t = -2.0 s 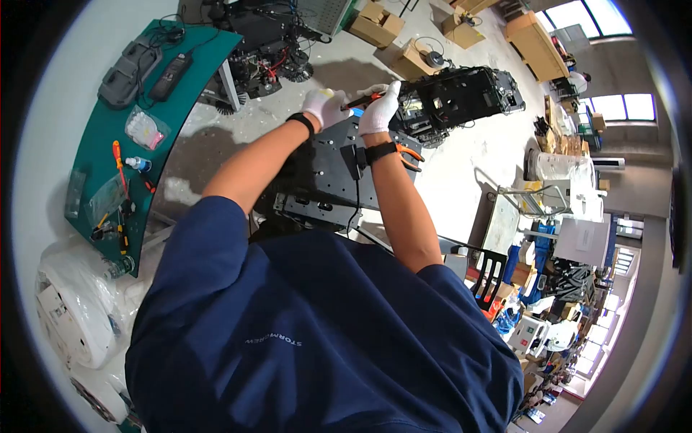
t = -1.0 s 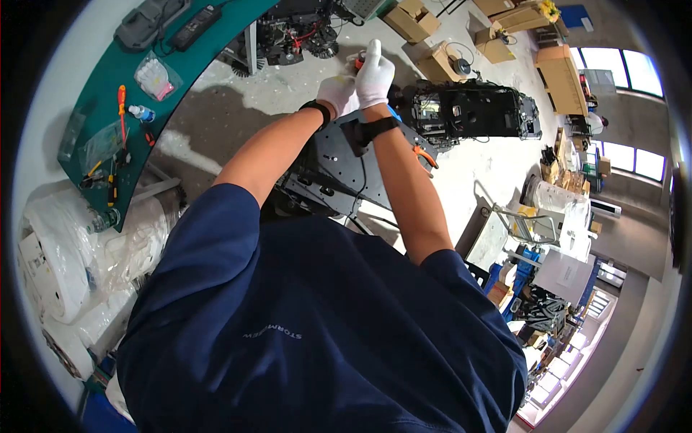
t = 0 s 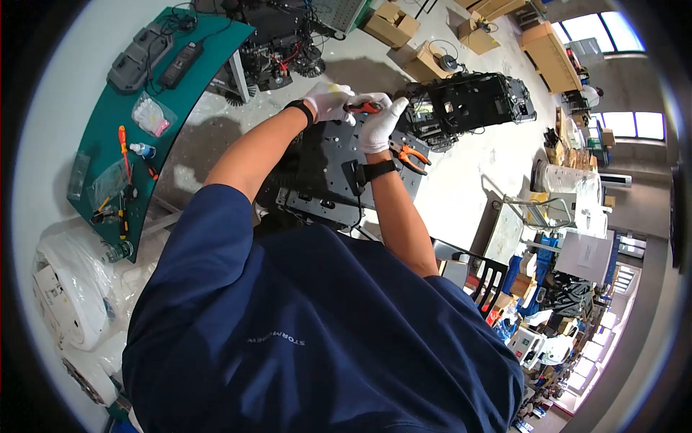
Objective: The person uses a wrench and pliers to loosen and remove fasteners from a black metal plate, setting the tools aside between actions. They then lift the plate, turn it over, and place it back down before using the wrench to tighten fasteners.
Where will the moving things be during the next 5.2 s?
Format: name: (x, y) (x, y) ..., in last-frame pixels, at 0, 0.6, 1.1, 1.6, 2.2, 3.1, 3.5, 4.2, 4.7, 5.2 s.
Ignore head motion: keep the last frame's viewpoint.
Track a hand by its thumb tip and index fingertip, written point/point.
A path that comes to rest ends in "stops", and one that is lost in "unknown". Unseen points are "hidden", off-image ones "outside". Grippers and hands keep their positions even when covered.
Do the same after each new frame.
adjustable wrench with orange handle: (364, 107) (352, 93) (338, 84) (327, 100) (370, 105) (348, 93) (356, 97) (369, 105) (356, 95) (335, 94)
left hand: (351, 122)/(348, 105) (352, 118)/(338, 102) (346, 101)/(335, 93) (333, 113)/(332, 105) (350, 112)/(353, 109) (346, 116)/(343, 98) (332, 91)/(333, 91) (351, 114)/(349, 102) (342, 119)/(352, 96) (335, 113)/(331, 102)
right hand: (407, 99)/(368, 100) (370, 43)/(373, 68) (331, 43)/(330, 67) (332, 71)/(328, 98) (377, 82)/(365, 112) (364, 40)/(363, 71) (326, 65)/(320, 85) (417, 86)/(382, 97) (394, 47)/(373, 75) (337, 62)/(330, 89)

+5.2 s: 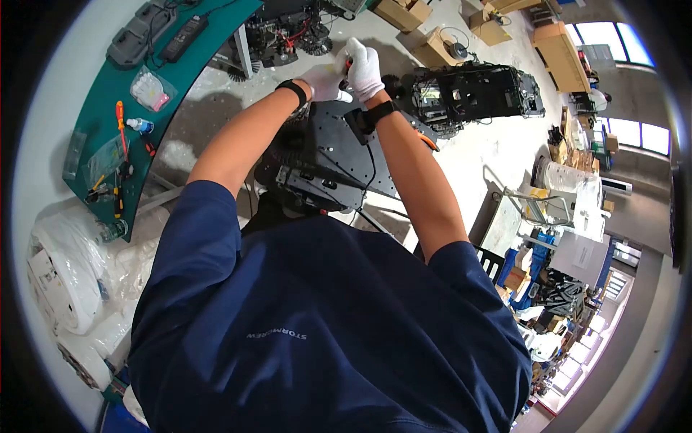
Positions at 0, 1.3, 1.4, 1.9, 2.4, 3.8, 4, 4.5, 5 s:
adjustable wrench with orange handle: (347, 71) (443, 161) (459, 184) (470, 240) (467, 241) (476, 250) (475, 250) (471, 251) (470, 258)
left hand: (344, 91)/(341, 80) (356, 91)/(351, 83) (360, 91)/(354, 84) (356, 99)/(345, 86) (354, 92)/(341, 85) (345, 84)/(332, 77) (351, 86)/(339, 78) (358, 90)/(343, 79) (357, 89)/(343, 80)
right hand: (352, 39)/(342, 66) (493, 153)/(463, 169) (504, 179)/(479, 193) (497, 242)/(479, 248) (488, 241)/(474, 247) (499, 248)/(483, 253) (499, 248)/(483, 253) (495, 248)/(479, 255) (492, 256)/(477, 263)

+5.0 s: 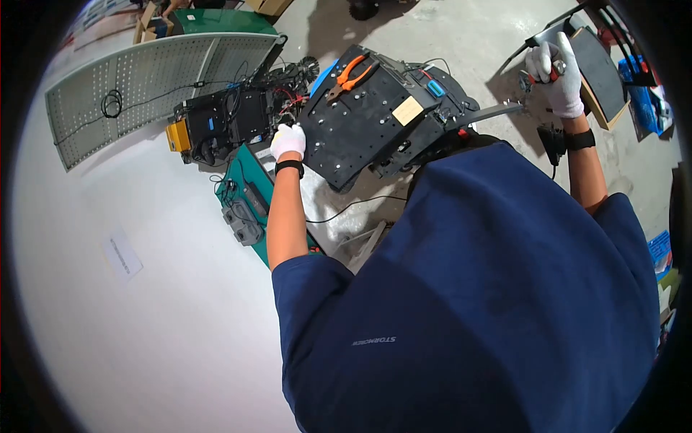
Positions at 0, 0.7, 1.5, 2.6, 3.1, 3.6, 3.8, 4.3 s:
adjustable wrench with orange handle: (538, 78) (528, 70) (330, 145) (371, 195) (423, 117) (412, 100) (422, 96) (434, 103)
left hand: (296, 124)/(289, 131) (322, 225)/(326, 228) (354, 279)/(357, 281) (327, 288)/(331, 286) (314, 263)/(310, 259) (373, 126)/(367, 121) (374, 119)/(372, 119) (374, 118)/(371, 118)
right hand: (558, 38)/(554, 71) (552, 31)/(540, 61) (290, 118)/(332, 135) (382, 191)/(376, 207) (486, 74)/(441, 111) (430, 64)/(437, 78) (443, 61)/(435, 69) (454, 94)/(459, 99)

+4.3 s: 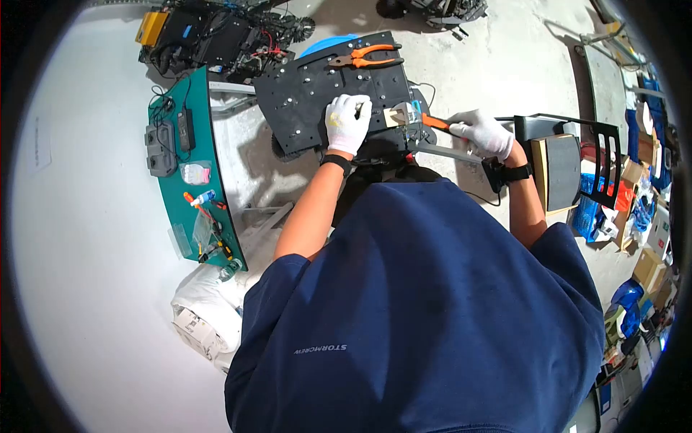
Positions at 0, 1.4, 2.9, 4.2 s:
adjustable wrench with orange handle: (430, 121) (329, 106) (320, 120) (227, 216)
orange-handled pliers: (363, 57) (359, 57) (436, 66) (405, 89)
left hand: (368, 104)/(366, 103) (323, 94)/(331, 92) (300, 103)/(320, 101) (228, 212)/(229, 213)
right hand: (453, 124)/(452, 130) (370, 77)/(364, 59) (436, 77)/(429, 82) (381, 115)/(376, 109)

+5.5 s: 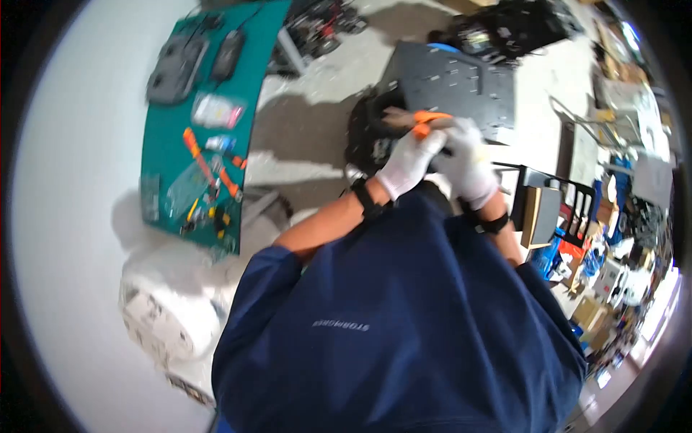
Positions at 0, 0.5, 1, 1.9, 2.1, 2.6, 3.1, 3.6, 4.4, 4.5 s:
orange-handled pliers: (423, 122) (502, 115) (521, 101) (514, 79) (513, 78) (507, 70) (503, 70) (498, 69) (507, 69) (507, 68)
left hand: (439, 136)/(442, 129) (504, 125)/(508, 124) (526, 108)/(521, 115) (514, 112)/(514, 116) (512, 112)/(513, 116) (512, 113)/(514, 114) (513, 114)/(514, 116) (490, 74)/(489, 56) (492, 82)/(493, 62) (492, 82)/(494, 62)
right hand: (441, 147)/(441, 133) (510, 146)/(537, 118) (532, 126)/(537, 97) (526, 101)/(523, 74) (524, 96)/(523, 77) (513, 79)/(523, 75) (510, 78)/(521, 73) (509, 79)/(516, 71) (528, 79)/(521, 66) (528, 77)/(521, 65)

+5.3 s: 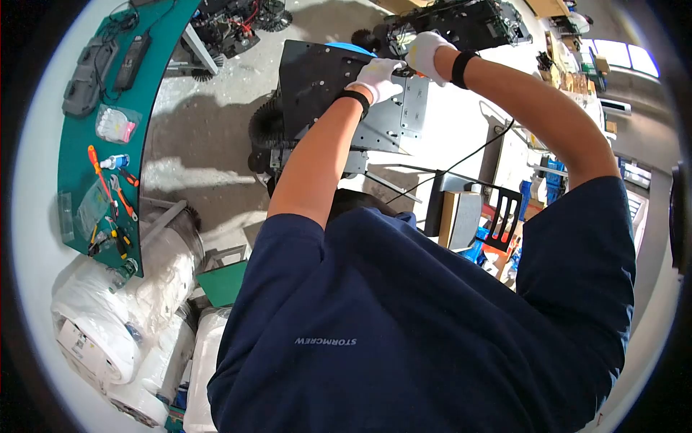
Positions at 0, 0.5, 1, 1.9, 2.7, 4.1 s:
orange-handled pliers: (409, 71) (423, 72) (432, 99) (269, 147) (103, 201) (95, 168)
left hand: (398, 86)/(401, 64) (399, 89)/(403, 65) (379, 82)/(380, 67) (266, 147)/(271, 143) (101, 193)/(107, 192) (96, 168)/(90, 176)
right hand: (441, 77)/(433, 70) (449, 78)/(443, 69) (441, 123)/(436, 100) (334, 159)/(319, 127) (390, 150)/(390, 140) (409, 196)/(411, 188)

